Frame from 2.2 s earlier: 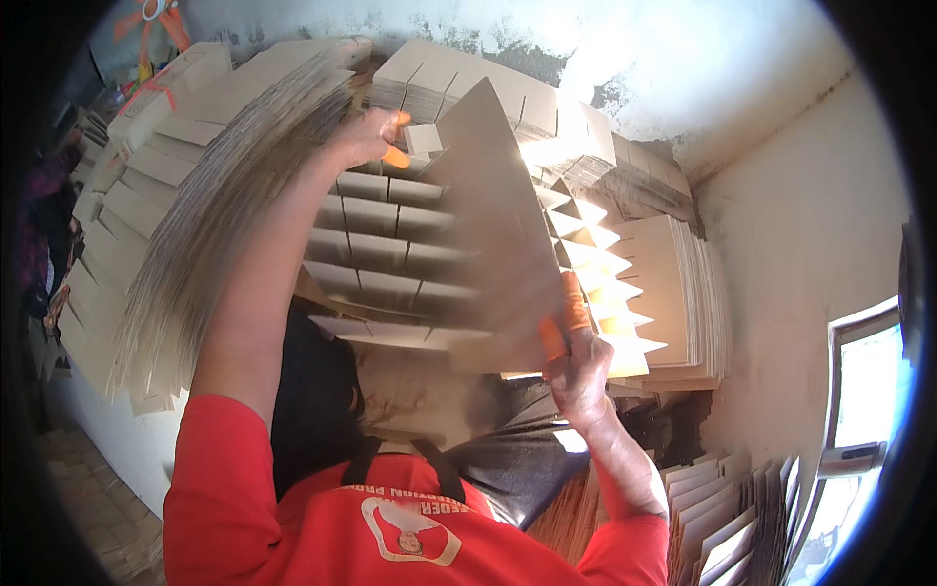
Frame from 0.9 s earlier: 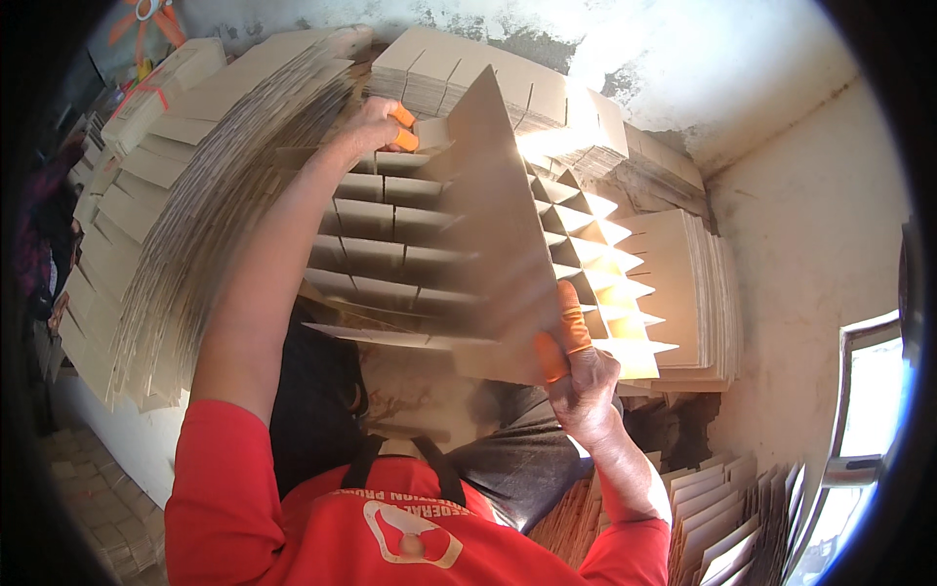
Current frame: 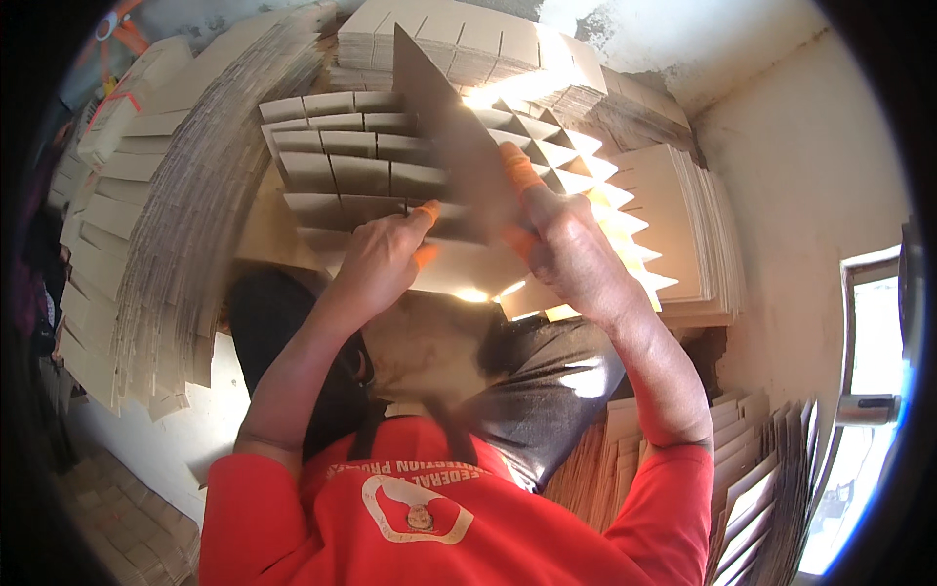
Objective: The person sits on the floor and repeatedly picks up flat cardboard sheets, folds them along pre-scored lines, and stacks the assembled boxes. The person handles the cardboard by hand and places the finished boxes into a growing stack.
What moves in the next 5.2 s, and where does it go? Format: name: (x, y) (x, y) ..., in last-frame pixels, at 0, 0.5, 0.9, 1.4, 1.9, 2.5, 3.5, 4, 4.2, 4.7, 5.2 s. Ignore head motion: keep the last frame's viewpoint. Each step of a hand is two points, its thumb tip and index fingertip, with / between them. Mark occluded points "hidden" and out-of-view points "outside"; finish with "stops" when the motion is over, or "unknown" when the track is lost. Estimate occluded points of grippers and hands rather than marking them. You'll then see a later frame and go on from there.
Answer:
cardboard divider grid: (447, 190) (465, 200) (454, 200) (458, 203) (475, 198) (475, 198) (392, 200) (393, 199) (410, 199) (425, 188) (480, 195)
short slotted cardboard sheet: (461, 154) (448, 172) (475, 161) (463, 169) (461, 197) (461, 197) hidden hidden hidden hidden hidden
short slotted cardboard sheet: (656, 220) (656, 220) (656, 220) (656, 220) (656, 220) (646, 202) (465, 141) (424, 162) (403, 161) (386, 171) (455, 172)
left hand: (428, 248)/(432, 220) (430, 262)/(435, 250) (434, 255)/(441, 241) (439, 258)/(442, 245) (450, 266)/(468, 226) (398, 275)/(400, 239) (396, 261)/(395, 240) (395, 256)/(398, 245) (398, 251)/(401, 241) (402, 249)/(405, 243) (454, 295)/(476, 235)
right hand: (523, 227)/(506, 138) (514, 273)/(489, 230) (537, 233)/(526, 155) (528, 262)/(515, 188) (640, 222)/(644, 201) (689, 255)/(704, 251) (583, 161)/(578, 88) (507, 166)/(482, 102) (468, 180)/(452, 158) (428, 219)/(433, 213) (673, 216)/(690, 198)

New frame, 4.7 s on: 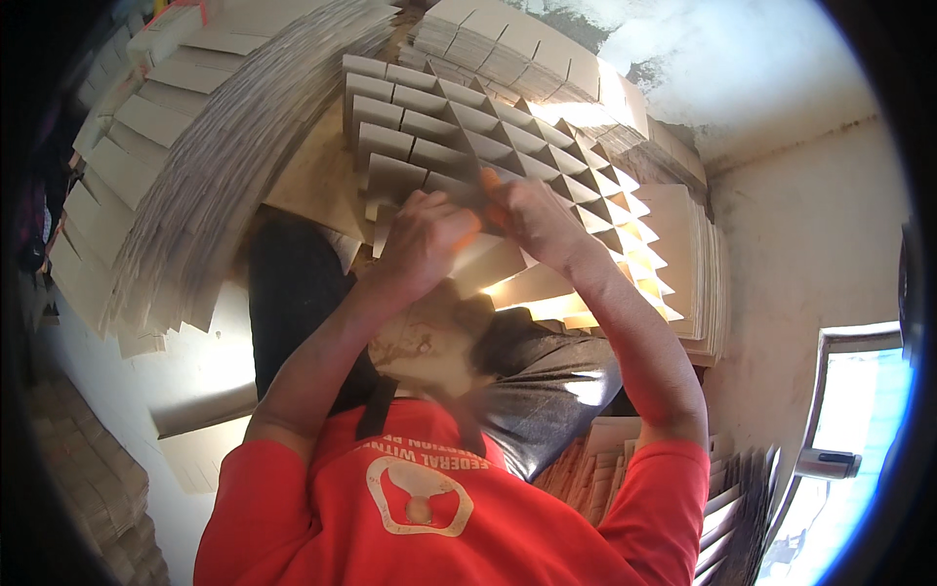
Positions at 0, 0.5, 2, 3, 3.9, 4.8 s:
cardboard divider grid: (498, 183) (548, 203) (475, 210) (475, 206) (495, 194) (538, 214)
short slotted cardboard sheet: (471, 158) (532, 176) hidden hidden hidden hidden
short slotted cardboard sheet: (666, 256) (666, 256) (500, 123) (465, 121) (423, 163) hidden
left hand: (465, 234)/(470, 229) (503, 287)/(540, 237) (406, 215)/(407, 199) (411, 215)/(411, 198) (415, 213)/(421, 193) (452, 144)/(487, 122)
right hand: (495, 212)/(499, 208) (687, 260)/(705, 248) (596, 191)/(606, 111) (553, 189)/(561, 118) (463, 236)/(443, 196) (528, 218)/(542, 169)

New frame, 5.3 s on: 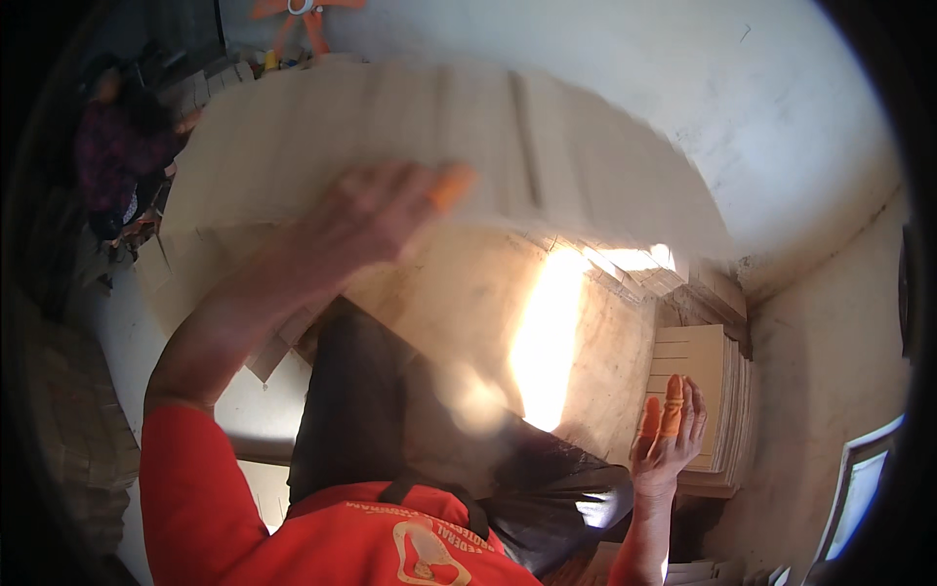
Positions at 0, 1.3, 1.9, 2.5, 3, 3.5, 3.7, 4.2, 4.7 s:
short slotted cardboard sheet: (688, 388) (706, 382) (745, 318) (720, 319) (733, 322) (744, 324) (744, 329) (737, 329) (737, 324)
long slotted cardboard strip: hidden (620, 207) (620, 207) (609, 203) (618, 211) (610, 241) (619, 266) (632, 322) (634, 326)
long slotted cardboard strip: hidden hidden hidden hidden hidden hidden (671, 231) (671, 231) (644, 225)
left hand: (409, 212)/(466, 174) (416, 323)/(427, 306) (629, 247)/(644, 229) (640, 238)/(646, 241) (649, 254)/(653, 254) (642, 289)/(644, 289) (644, 322)/(648, 319) (672, 315)/(677, 293) (658, 258)/(656, 257)
right hand: (657, 402)/(675, 377) (738, 424)/(744, 426) (719, 362)/(726, 363) (710, 353)/(709, 355) (706, 348)/(706, 353) (704, 347)/(700, 361) (702, 351)/(698, 361) (685, 357)/(690, 383) (681, 355)/(686, 380)

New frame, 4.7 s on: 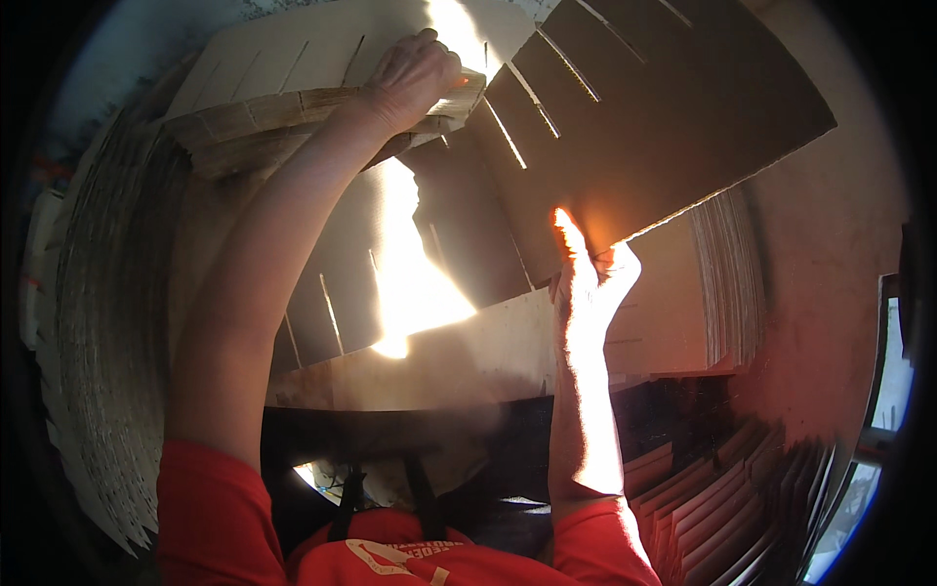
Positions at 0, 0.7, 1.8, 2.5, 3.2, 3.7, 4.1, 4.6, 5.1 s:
short slotted cardboard sheet: (644, 114) (647, 111) (622, 139) (609, 126) (605, 138) (583, 138) (587, 144) (589, 141) (586, 149)
long slotted cardboard strip: (395, 249) (372, 250) hidden hidden hidden hidden hidden hidden hidden
long slotted cardboard strip: (344, 56) (321, 76) (362, 275) (355, 278) hidden hidden hidden hidden hidden
long slotted cardboard strip: hidden hidden (329, 60) (328, 68) (336, 259) (381, 258) (379, 257) (371, 279) (381, 288)
long slotted cardboard strip: hidden hidden hidden hidden (326, 67) (332, 65) (325, 100) (319, 141) (319, 148)
left hand: (439, 71)/(435, 72) (435, 62)/(446, 43) (481, 156)/(466, 98) (424, 95)/(438, 86) (468, 290)/(449, 294) (416, 80)/(420, 72) (429, 102)/(440, 91) (445, 158)/(460, 141) (456, 176)/(452, 179)
right hand: (552, 219)/(583, 260) (562, 211)/(568, 240) (560, 223)/(565, 245) (541, 223)/(561, 254) (562, 228)/(566, 240) (548, 233)/(542, 234) (553, 227)/(550, 240) (541, 219)/(552, 231) (573, 226)/(568, 220)

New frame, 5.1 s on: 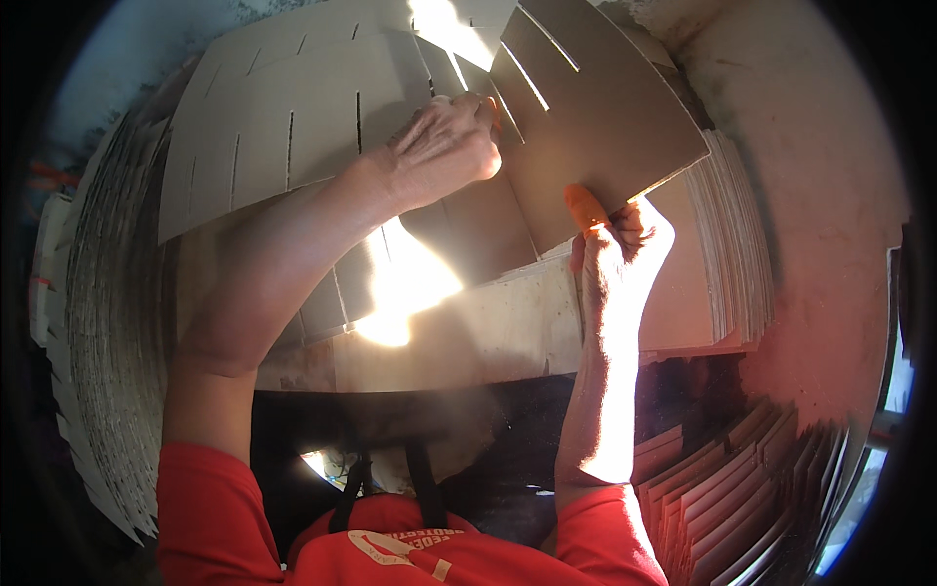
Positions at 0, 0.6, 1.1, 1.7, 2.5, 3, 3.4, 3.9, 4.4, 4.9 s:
short slotted cardboard sheet: (593, 120) (590, 116) (596, 117) (587, 115) (608, 122) (612, 127) (606, 125) (593, 121) (595, 115) (635, 121)
long slotted cardboard strip: (329, 120) (411, 217) (413, 210) (407, 212) hidden hidden hidden hidden hidden hidden
long slotted cardboard strip: (322, 32) (338, 48) (335, 45) (325, 77) (382, 193) (431, 184) (422, 188) (420, 188) (415, 209) (384, 223)
long slotted cardboard strip: hidden hidden hidden hidden (347, 38) (344, 46) (334, 45) (337, 54) (350, 67) (355, 201)
left hand: (464, 150)/(460, 153) (444, 57)/(440, 35) (439, 34)/(431, 27) (435, 28)/(438, 17) (527, 260)/(524, 235) (427, 55)/(426, 45) (439, 30)/(436, 20) (448, 20)/outside (483, 68)/(493, 60) (436, 330)/(426, 228)
right hand: (582, 195)/(578, 189) (584, 208)/(586, 185) (578, 199)/(583, 187) (575, 190)/(577, 192) (615, 207)/(616, 200) (623, 228)/(619, 190) (614, 214)/(613, 196) (601, 196)/(601, 212) (588, 194)/(618, 163) (587, 228)/(666, 143)

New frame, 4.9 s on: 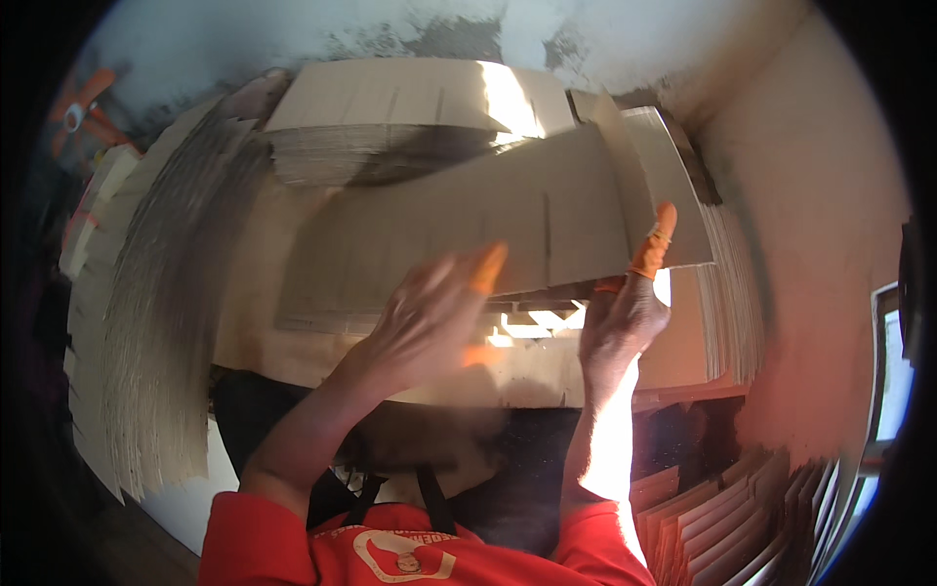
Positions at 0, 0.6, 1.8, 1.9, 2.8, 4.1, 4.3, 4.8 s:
short slotted cardboard sheet: (651, 198) (539, 345) (569, 341) (579, 331) (574, 419) stops
long slotted cardboard strip: hidden (410, 309) (411, 333) (414, 329) (426, 345) (393, 368) (390, 375) (390, 375)
long slotted cardboard strip: hidden (428, 295) (416, 287) (420, 282) (437, 290) (437, 290) (386, 296) (383, 319)
long slotted cardboard strip: hidden (379, 329) (360, 364) (375, 345) (350, 359) stops
long slotted cardboard strip: hidden (384, 309) (353, 337) (368, 319) (331, 331) stops
long slotted cardboard strip: (450, 259) (412, 274) (370, 252) (379, 244) (353, 244) stops
long slotted cardboard strip: (461, 227) (397, 275) (350, 244) (360, 232) (339, 226) (339, 226) (339, 226) (319, 234)
short slotted cardboard sheet: (674, 315) (674, 315) (674, 315) (674, 315) (684, 255) (596, 257) (592, 262) (553, 267)
left hand: (489, 342)/(500, 258) (317, 307)/(335, 269) (205, 305)/(226, 284) (202, 294)/(225, 271) (199, 335)/(200, 311) (461, 357)/(469, 345) (455, 323)/(458, 303) (430, 225)/(428, 204)
right hand: (613, 269)/(667, 212) (611, 178)/(619, 167) (621, 362)/(620, 336) (621, 360)/(621, 336) (729, 317)/(740, 309) (699, 329)/(713, 251) (687, 332)/(701, 258) (667, 339)/(674, 267)

